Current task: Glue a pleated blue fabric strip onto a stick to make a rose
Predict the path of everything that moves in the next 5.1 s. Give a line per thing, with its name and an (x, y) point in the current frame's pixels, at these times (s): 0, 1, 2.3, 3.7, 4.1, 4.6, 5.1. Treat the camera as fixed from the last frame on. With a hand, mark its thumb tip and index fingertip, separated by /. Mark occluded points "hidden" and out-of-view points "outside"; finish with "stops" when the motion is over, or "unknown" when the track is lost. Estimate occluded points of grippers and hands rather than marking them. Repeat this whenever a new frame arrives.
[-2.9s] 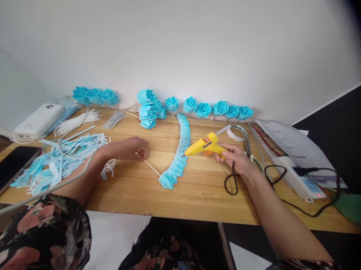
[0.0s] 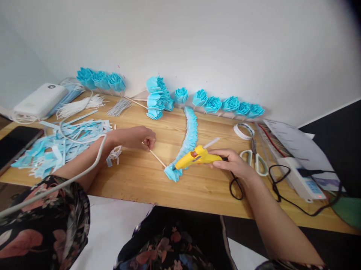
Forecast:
yellow hot glue gun: (197, 156) (199, 154) (228, 128) (204, 210) (186, 202) (186, 200) (189, 202)
right hand: (211, 164)/(202, 157) (214, 161)/(206, 156) (236, 145)/(226, 148) (200, 223)/(194, 199) (192, 216)/(186, 193) (192, 212)/(185, 189) (195, 215)/(188, 190)

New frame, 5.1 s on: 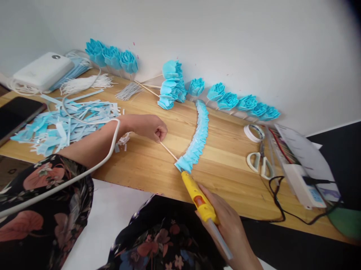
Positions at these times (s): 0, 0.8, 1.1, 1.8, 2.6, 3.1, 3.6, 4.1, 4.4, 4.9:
yellow hot glue gun: (198, 197) (213, 207) (229, 205) (240, 199) (231, 201) (231, 197) (237, 195) (234, 191) stops
thin wooden stick: (168, 150) (167, 149) (167, 149) (169, 153) (172, 159) (173, 160) (148, 130) (151, 132) stops
left hand: (157, 140)/(158, 141) (157, 139)/(158, 141) (156, 139)/(158, 141) (164, 146)/(164, 150) (168, 154)/(170, 158) (169, 154)/(168, 156) (180, 164)/(183, 175) (179, 167)/(180, 176) (178, 165)/(177, 173) (179, 165)/(170, 171)
right hand: (203, 210)/(199, 185) (214, 222)/(207, 198) (224, 220)/(217, 212) (235, 211)/(225, 204) (227, 217)/(215, 205) (228, 211)/(212, 196) (234, 207)/(219, 195) (232, 204)/(216, 193) (231, 204)/(218, 185) (229, 204)/(213, 192)

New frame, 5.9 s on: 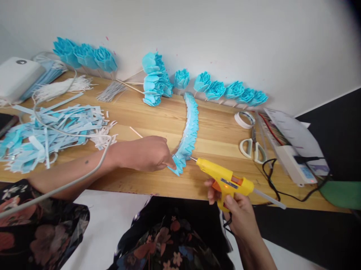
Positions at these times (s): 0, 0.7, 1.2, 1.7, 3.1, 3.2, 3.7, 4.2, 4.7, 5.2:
thin wooden stick: (137, 133) (133, 130) (134, 131) (136, 128) (143, 131) (144, 132) (144, 132) (145, 134) (141, 130) (163, 152)
left hand: (167, 162)/(177, 171) (167, 157)/(174, 168) (163, 157)/(166, 167) (171, 156)/(173, 165) (172, 162)/(175, 165) (173, 164)/(175, 166) (172, 163)/(176, 162) (177, 163)/(174, 167) (171, 154)/(178, 155) (160, 148)/(159, 150)

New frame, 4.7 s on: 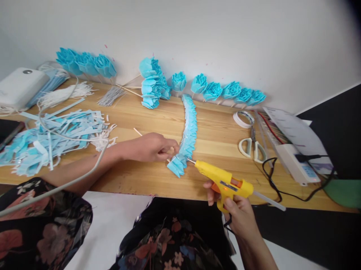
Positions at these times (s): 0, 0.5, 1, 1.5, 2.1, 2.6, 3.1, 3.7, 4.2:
yellow hot glue gun: (225, 182) (226, 183) (226, 183) (245, 164) (234, 164) stops
thin wooden stick: (139, 133) (161, 154) (164, 153) (166, 150) (140, 130) (143, 132) (147, 136) (142, 131) (141, 132)
left hand: (169, 155)/(176, 156) (158, 150)/(158, 151) (162, 148)/(158, 151) (163, 144)/(161, 149) (173, 159)/(170, 163) (170, 164)/(164, 175) (169, 164)/(162, 171) (171, 165)/(175, 175) (168, 163)/(163, 173)
right hand: (226, 198)/(213, 179) (225, 196)/(212, 178) (224, 196)/(211, 181) (246, 177)/(230, 169) (230, 175)/(220, 170) (234, 176)/(222, 168) (236, 175)/(221, 173) (233, 175)/(222, 170) (231, 174)/(221, 174)

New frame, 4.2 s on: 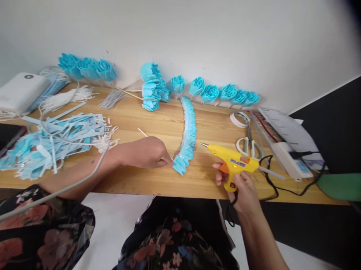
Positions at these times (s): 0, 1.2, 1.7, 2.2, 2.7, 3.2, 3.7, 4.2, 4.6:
yellow hot glue gun: (234, 161) (237, 162) (237, 162) (236, 162) (236, 162) (237, 161) (206, 144) (199, 143) (213, 148)
pleated blue fabric strip: (189, 137) (193, 136) (192, 136) (194, 134) (193, 135) (191, 135) (191, 127) (192, 128) (189, 138)
thin wooden stick: (144, 133) (153, 138) (150, 139) (149, 134) (157, 140) (150, 127) stops
left hand: (170, 162)/(166, 172) (188, 167)/(185, 172) (187, 160)/(182, 163) (186, 140)/(180, 147) (177, 126)/(172, 130) (183, 136)/(174, 139) (183, 137)/(177, 142) (145, 69)/(139, 81) (81, 107)/(76, 110)
right hand: (231, 172)/(221, 172) (236, 173)/(222, 169) (236, 173)/(221, 169) (236, 173)/(220, 169) (235, 173)/(221, 171) (236, 172)/(225, 168) (210, 151)/(198, 147) (204, 151)/(192, 146) (217, 157)/(205, 152)

